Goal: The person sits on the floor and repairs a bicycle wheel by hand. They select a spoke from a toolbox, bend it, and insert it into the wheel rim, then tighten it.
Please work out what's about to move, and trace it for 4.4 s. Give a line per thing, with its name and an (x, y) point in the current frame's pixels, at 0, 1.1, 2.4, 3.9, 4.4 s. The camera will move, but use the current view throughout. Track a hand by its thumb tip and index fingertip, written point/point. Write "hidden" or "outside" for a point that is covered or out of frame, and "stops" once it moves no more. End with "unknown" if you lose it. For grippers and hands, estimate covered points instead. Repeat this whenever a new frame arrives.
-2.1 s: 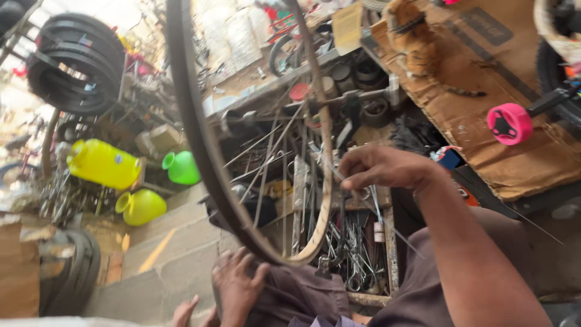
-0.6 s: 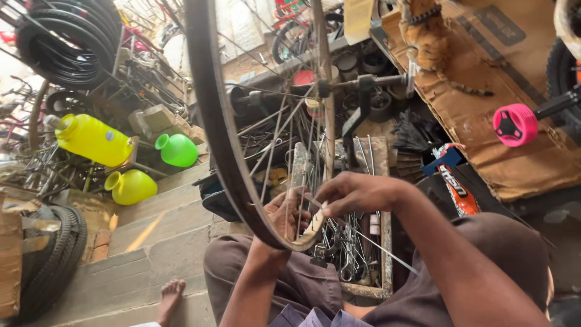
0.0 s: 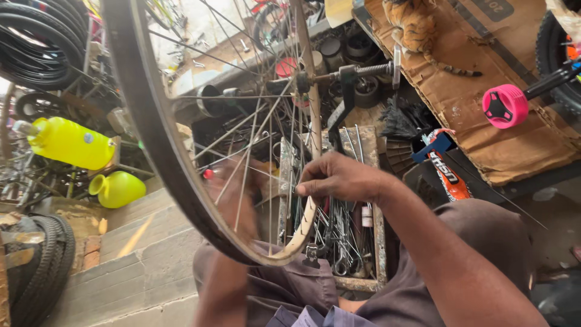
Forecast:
spoked metal bicycle wheel: (222, 104) (216, 131) (212, 101) (199, 96) (192, 98)
shiny steel spoke: (268, 174) (240, 91) (219, 85) (347, 113) (302, 113)
left hand: (231, 161)/(245, 168) (210, 82)/(213, 84) (177, 75)/(143, 66) (277, 131)/(254, 100) (267, 135)/(260, 120)
right hand: (299, 192)/(304, 198) (289, 198)/(291, 204) (291, 195)/(294, 199) (329, 131)/(334, 116) (347, 131)/(345, 124)

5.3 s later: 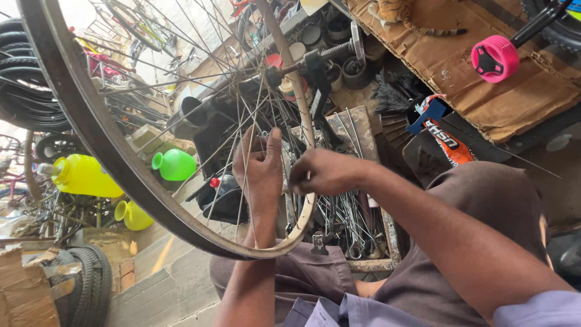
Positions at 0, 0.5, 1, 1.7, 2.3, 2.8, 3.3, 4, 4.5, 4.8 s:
spoked metal bicycle wheel: (186, 109) (181, 116) (183, 119) (198, 123) (195, 129) (196, 134) (209, 137) (157, 177) (132, 214) (127, 217)
shiny steel spoke: (280, 145) (272, 140) hidden hidden hidden hidden hidden (133, 172) (137, 195) (133, 199)
small spoke nipple: hidden hidden hidden hidden hidden hidden hidden (284, 160) (128, 255) (128, 256)
left hand: (276, 133)/(254, 128) (247, 142)/(262, 151) (254, 146)/(266, 172) (276, 172)/(287, 186) (278, 172)/(289, 187) (279, 173)/(289, 188) (275, 183)/(284, 195) (140, 191)/(177, 181) (146, 206)/(176, 187) (140, 216)/(171, 193)
right hand: (297, 191)/(296, 185) (283, 181)/(286, 178) (288, 176)/(294, 172) (296, 149)/(290, 144) (298, 133)/(297, 127) (300, 119)/(308, 122) (313, 116)/(307, 113) (293, 163)/(285, 147) (134, 257)/(114, 248) (128, 262)/(122, 247)

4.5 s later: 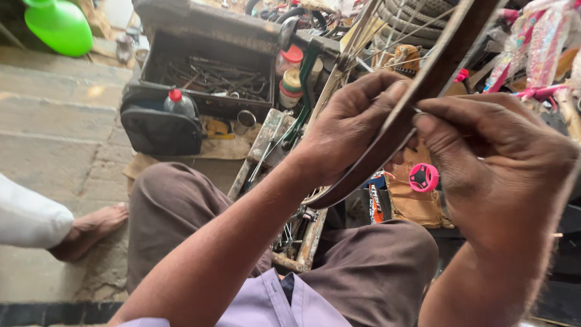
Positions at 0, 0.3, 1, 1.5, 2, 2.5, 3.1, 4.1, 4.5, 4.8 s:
spoked metal bicycle wheel: (399, 82) (390, 79) (388, 66) (384, 68) (383, 63) (380, 62) (382, 65) (370, 61) stops
shiny steel spoke: (365, 66) (361, 66) (357, 65) (356, 67) (357, 66) (354, 66) (356, 69) (366, 62) (371, 59) (378, 62)
left hand: (395, 85)/(416, 93) (403, 89)/(428, 96) (396, 86)/(421, 85) (400, 88)/(421, 95) (400, 84)/(425, 95) (393, 74)/(422, 98) (396, 76)/(423, 100) (399, 80)/(424, 98) (403, 84)/(424, 98) (401, 100)/(421, 106)
right hand: (423, 116)/(433, 98) (420, 116)/(427, 102) (411, 123)/(427, 107) (408, 128)/(424, 115) (415, 129)/(426, 118) (416, 129)/(427, 117) (414, 129)/(424, 118) (420, 112)/(411, 105) (392, 96)/(377, 94) (330, 97)/(320, 96)

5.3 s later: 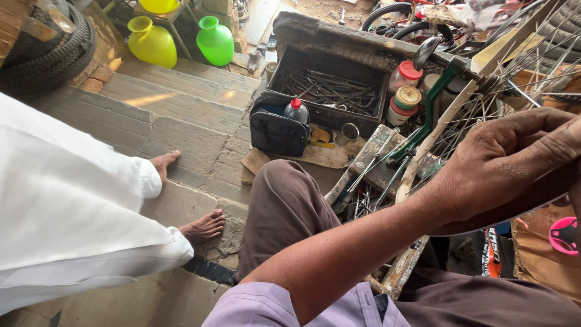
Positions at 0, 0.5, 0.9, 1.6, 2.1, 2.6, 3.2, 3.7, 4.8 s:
spoked metal bicycle wheel: (508, 95) (539, 119) (555, 96) (464, 105) (408, 95) (399, 98) (406, 109) (463, 122) (476, 132)
round metal spoke wrench: hidden hidden (402, 187) (458, 175) (407, 185) (399, 188) (398, 188) hidden hidden
left hand: (551, 145)/(572, 149) (520, 150)/(514, 132) (556, 112)/(539, 93) (424, 199)/(427, 183) (396, 197)/(394, 173) (395, 176)/(396, 177) (395, 182)/(392, 181) (406, 194)/(400, 183) (409, 196)/(397, 189)
right hand: (475, 118)/(466, 117) outside/(576, 178) (400, 195)/(406, 189) (453, 175)/(459, 170) (413, 191)/(407, 173) (406, 195)/(400, 179) (404, 198)/(402, 180) (398, 202)/(394, 202) (407, 206)/(400, 203)

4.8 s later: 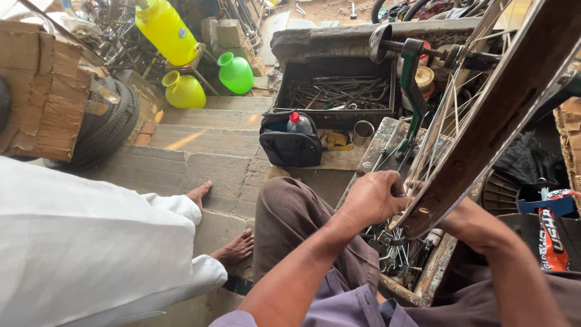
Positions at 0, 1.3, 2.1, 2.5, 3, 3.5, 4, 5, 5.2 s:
spoked metal bicycle wheel: (486, 104) (494, 102) (497, 97) (497, 97) (498, 98) (494, 106) (500, 104) (508, 114) (510, 119)
round metal spoke wrench: hidden hidden hidden (414, 190) (407, 196) (409, 190) hidden hidden (421, 215)
left hand: (413, 199)/(400, 192) (410, 197)/(414, 192) (412, 196)/(400, 185) (412, 199)/(407, 194) (403, 191)/(413, 192) (408, 188)/(402, 182) (413, 205)/(415, 201) (432, 213)/(423, 197) (420, 203)/(438, 205)
right hand: (418, 209)/(413, 205) (420, 206)/(413, 197) (417, 209)/(410, 194) (416, 208)/(409, 192) (416, 205)/(413, 202) (418, 202)/(410, 192) (446, 189)/(439, 175) (440, 172)/(441, 151) (448, 174)/(442, 158)

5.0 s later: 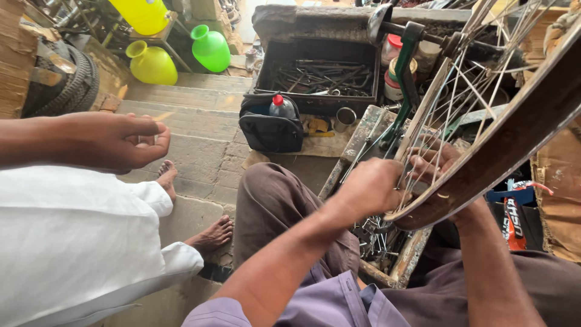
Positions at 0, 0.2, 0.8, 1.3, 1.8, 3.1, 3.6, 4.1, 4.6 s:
spoked metal bicycle wheel: (486, 104) (490, 108) (484, 108) (482, 110) (488, 113) (481, 113) (467, 114) (467, 124) (467, 128)
shiny steel spoke: (438, 114) (441, 104) (434, 104) (425, 109) (432, 118) (423, 111) (416, 114) (415, 115) (424, 111)
round metal spoke wrench: hidden (403, 200) hidden hidden (397, 200) (393, 196) stops
left hand: (410, 198)/(401, 183) (403, 188)/(419, 191) (419, 201)/(411, 186) (407, 204)/(410, 184) (391, 196)/(405, 198) (381, 189)/(405, 190) (402, 194)/(397, 181) (388, 201)/(395, 185) (378, 187)/(395, 190)
right hand: (418, 159)/(419, 139) (426, 161)/(421, 146) (421, 158)/(416, 141) (437, 160)/(419, 147) (413, 166)/(407, 155) (404, 166)/(397, 152) (402, 159)/(399, 149) (408, 164)/(404, 148) (409, 163)/(407, 152)

